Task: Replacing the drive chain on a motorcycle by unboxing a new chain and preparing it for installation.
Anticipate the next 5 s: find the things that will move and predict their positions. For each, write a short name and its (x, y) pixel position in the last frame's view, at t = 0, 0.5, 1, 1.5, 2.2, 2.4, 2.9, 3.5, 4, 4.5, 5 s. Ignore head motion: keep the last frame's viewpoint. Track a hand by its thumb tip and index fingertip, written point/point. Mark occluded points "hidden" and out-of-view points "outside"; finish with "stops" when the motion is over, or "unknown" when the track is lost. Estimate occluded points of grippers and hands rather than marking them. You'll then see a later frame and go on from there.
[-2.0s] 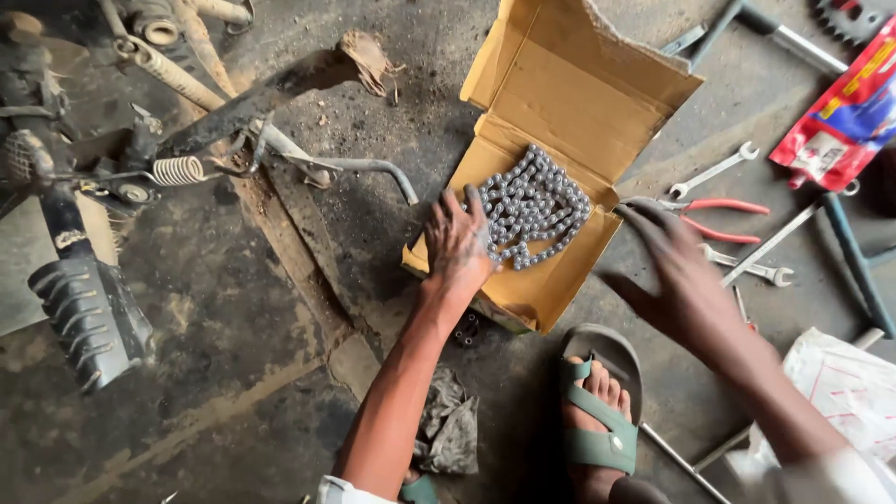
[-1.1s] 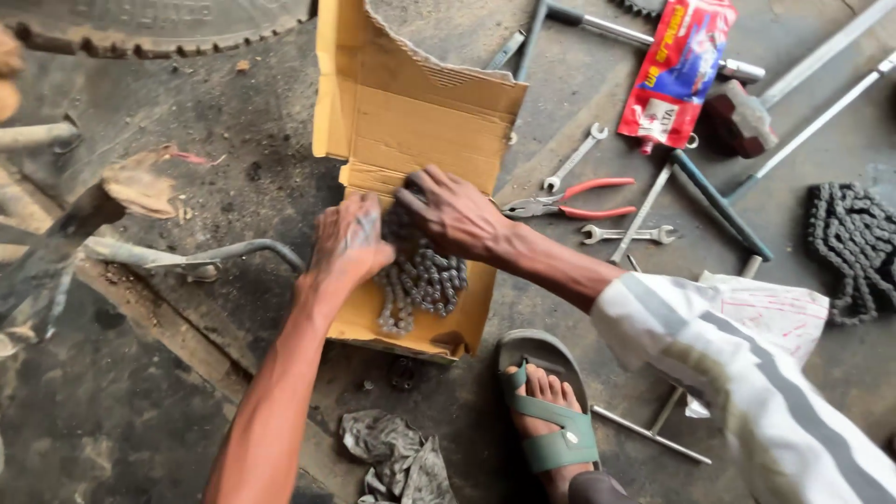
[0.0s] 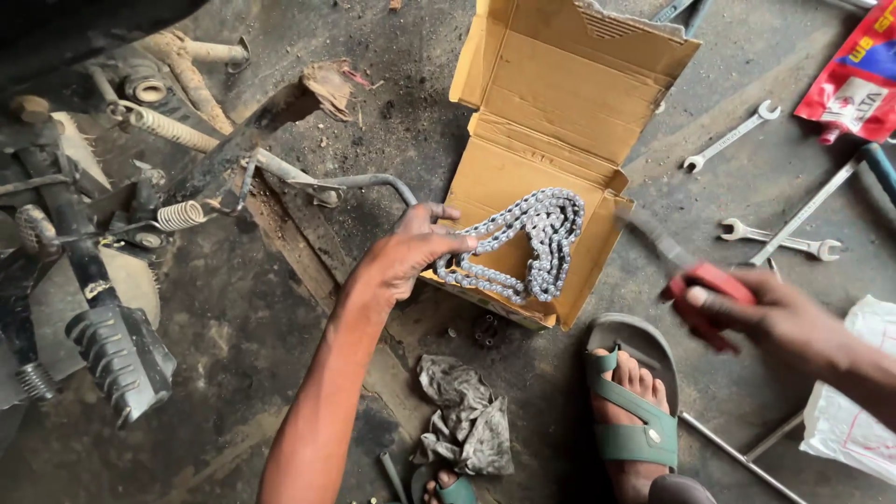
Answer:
new silver drive chain: (529, 242) (524, 229) (519, 226) (526, 224) (532, 222) (533, 220) (526, 218) (521, 219) (521, 218) (519, 223) (522, 213)
red-handled pliers: (683, 277) (586, 319) (588, 279) (587, 277) (599, 274) (590, 280) (579, 295) (573, 300) (551, 302) (553, 313) (567, 298)
left hand: (470, 246)/(456, 213) (482, 224)/(452, 197) (486, 230)/(450, 188) (495, 232)/(462, 188) (499, 233)/(470, 201) (500, 231)/(472, 198) (499, 235)/(469, 196) (495, 237)/(464, 202) (490, 238)/(454, 212) (483, 230)/(452, 203) (492, 232)/(461, 202)
right hand: (696, 302)/(689, 303) (648, 362)/(623, 324) (629, 275)/(618, 286) (632, 274)/(605, 288) (643, 286)/(611, 298) (617, 317)/(606, 304) (629, 301)/(604, 314) (618, 305)/(596, 322) (598, 310)/(566, 320) (576, 350)/(567, 337) (605, 313)/(581, 326)

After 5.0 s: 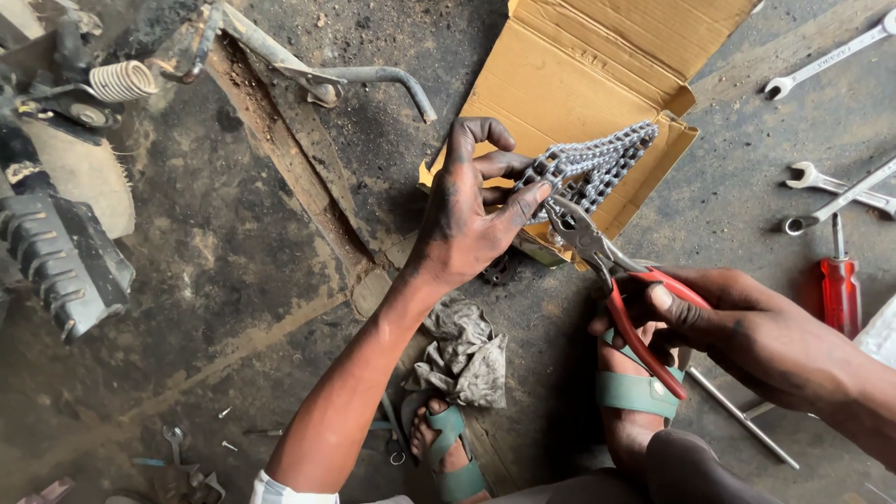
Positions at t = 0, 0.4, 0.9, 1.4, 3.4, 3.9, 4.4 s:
new silver drive chain: (585, 168) (584, 170) (583, 172) (584, 170) (547, 151) hidden hidden
red-handled pliers: (619, 277) (622, 276) (629, 276) (629, 275) hidden (855, 355) (855, 355)
left hand: (542, 187)/(507, 144) (545, 191)/(507, 148) (547, 194)/(509, 153) (548, 192)/(510, 153) (505, 152)/(477, 96) unknown
right hand: (656, 296)/(620, 303) (664, 289)/(629, 307) (674, 285)/(636, 301) (674, 283)/(633, 302) (749, 230)/(761, 207) unknown

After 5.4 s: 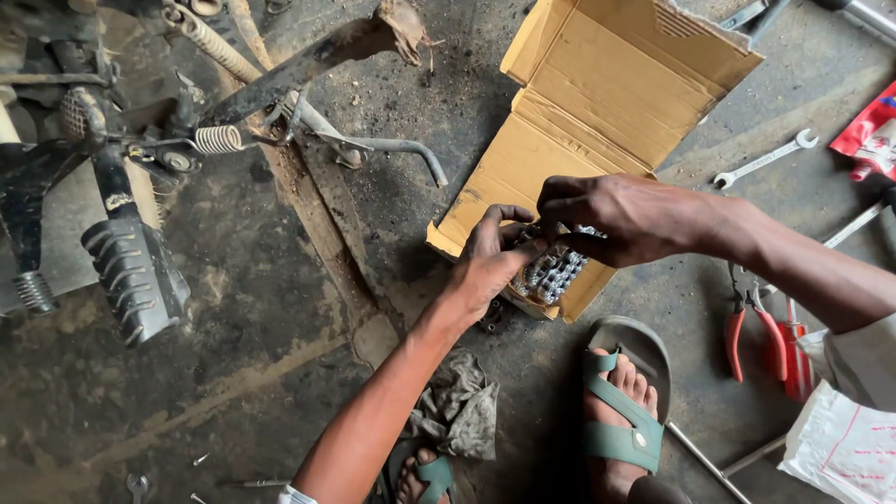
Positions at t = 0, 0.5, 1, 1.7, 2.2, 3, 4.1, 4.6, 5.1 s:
new silver drive chain: (553, 266) (547, 268) (567, 248) (542, 214) (550, 194) (557, 199) (571, 197) (573, 214) (567, 210)
red-handled pliers: (749, 308) (749, 308) (749, 308) (759, 287) (764, 276) (553, 273) (742, 279) (720, 293) (720, 293)
left hand: (544, 244)/(529, 218) (536, 245)/(526, 215) (527, 240)/(517, 216) (475, 186)/(459, 160) (493, 172)/(464, 137) (514, 193)/(491, 150) (548, 213)/(528, 157) (572, 251)/(550, 192) (568, 246)/(535, 209)
right hand: (563, 248)/(545, 242) (556, 252)/(534, 239) (627, 212)/(621, 203) (694, 258)/(702, 227) (759, 318)/(776, 287) (562, 288)/(547, 295) (718, 278)/(768, 245) (588, 245)/(584, 261) (589, 248)/(579, 255)

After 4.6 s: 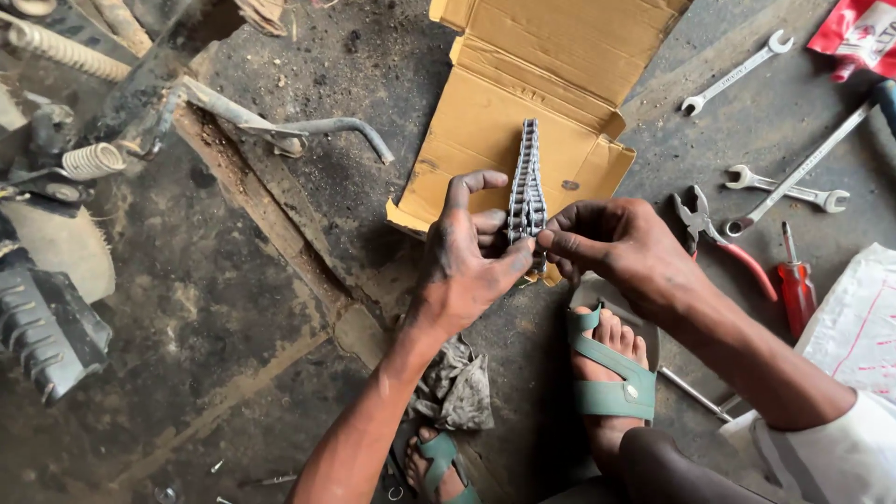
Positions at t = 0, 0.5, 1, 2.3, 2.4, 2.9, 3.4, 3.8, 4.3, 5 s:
new silver drive chain: (526, 203) (521, 197) (522, 208) (528, 208) (523, 215) (525, 216) (516, 167) (490, 100) (498, 108) (490, 94)
small metal master link plate: hidden (534, 241) (577, 188) hidden hidden hidden (550, 315) stops
left hand: (528, 246)/(498, 180) (524, 241)/(485, 201) (509, 235)/(479, 190) (509, 212)/(466, 155) (499, 219)/(459, 165) (493, 228)/(447, 179) (465, 176)/(411, 109) (453, 16)/outside (488, 3)/outside (445, 123)/outside
right hand: (546, 238)/(546, 252) (549, 238)/(541, 245) (584, 188)/(593, 191) (532, 228)/(541, 195) (568, 198)/(576, 178) (543, 176)/(553, 169) (581, 27)/(574, 2) (578, 136)/(622, 55) (479, 200)/(484, 181) (496, 113)/(548, 31)

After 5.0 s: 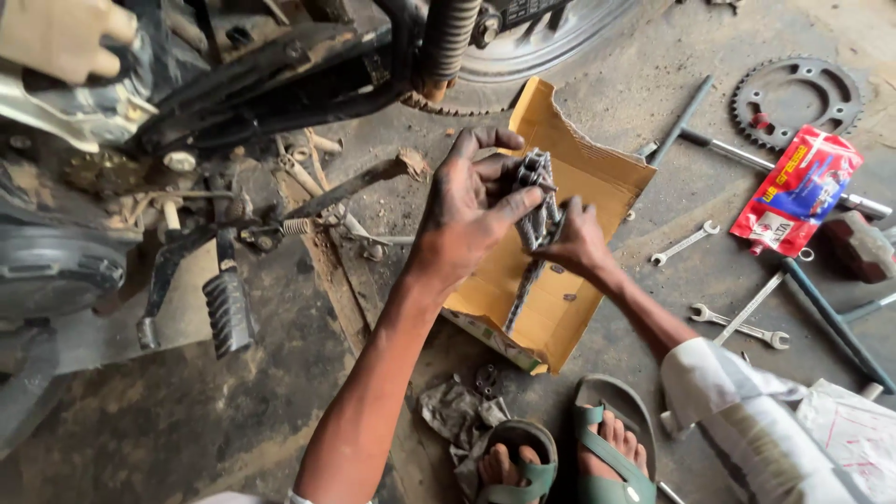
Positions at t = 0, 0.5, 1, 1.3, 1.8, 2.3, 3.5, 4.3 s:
new silver drive chain: (536, 224) (532, 223) (552, 215) (551, 227) (558, 238) (540, 227) (546, 246) (529, 227)
left hand: (538, 197)/(520, 144) (505, 243)/(487, 210) (523, 273)/(516, 241) (527, 286)/(519, 257) (539, 276)/(529, 245) (527, 201)/(508, 186) (521, 221)/(509, 196) (490, 247)/(473, 214)
right hand: (531, 253)/(566, 209) (556, 190)/(559, 160) (565, 163)/(607, 171) (575, 173)/(582, 184) (549, 239)/(564, 231) (526, 244)/(544, 224) (547, 223)/(539, 192) (563, 148)/(556, 140)

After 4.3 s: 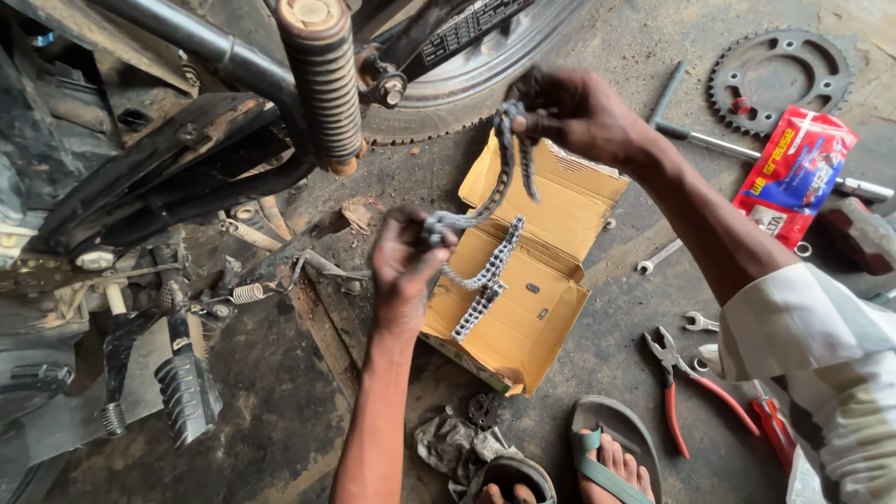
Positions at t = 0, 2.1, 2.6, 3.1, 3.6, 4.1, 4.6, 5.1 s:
new silver drive chain: (487, 224) (551, 226) (553, 216) (547, 231) (551, 121) (571, 109) (617, 94) (604, 149)
open cardboard box: (524, 249) (543, 250) (557, 248) (593, 233) (594, 128) (593, 137) (615, 181) (615, 181)
left hand: (446, 250)/(426, 216) (485, 363)/(484, 369) (504, 370)/(495, 380) (512, 298)/(511, 301) (517, 205)/(517, 212) (513, 208)/(466, 198) (396, 287)/(415, 231) (378, 56)/(364, 37)
right hand: (516, 135)/(510, 126) (625, 15)/(619, 14) (642, 63)/(634, 56) (633, 107)/(617, 84) (631, 34)/(613, 7) outside outside outside

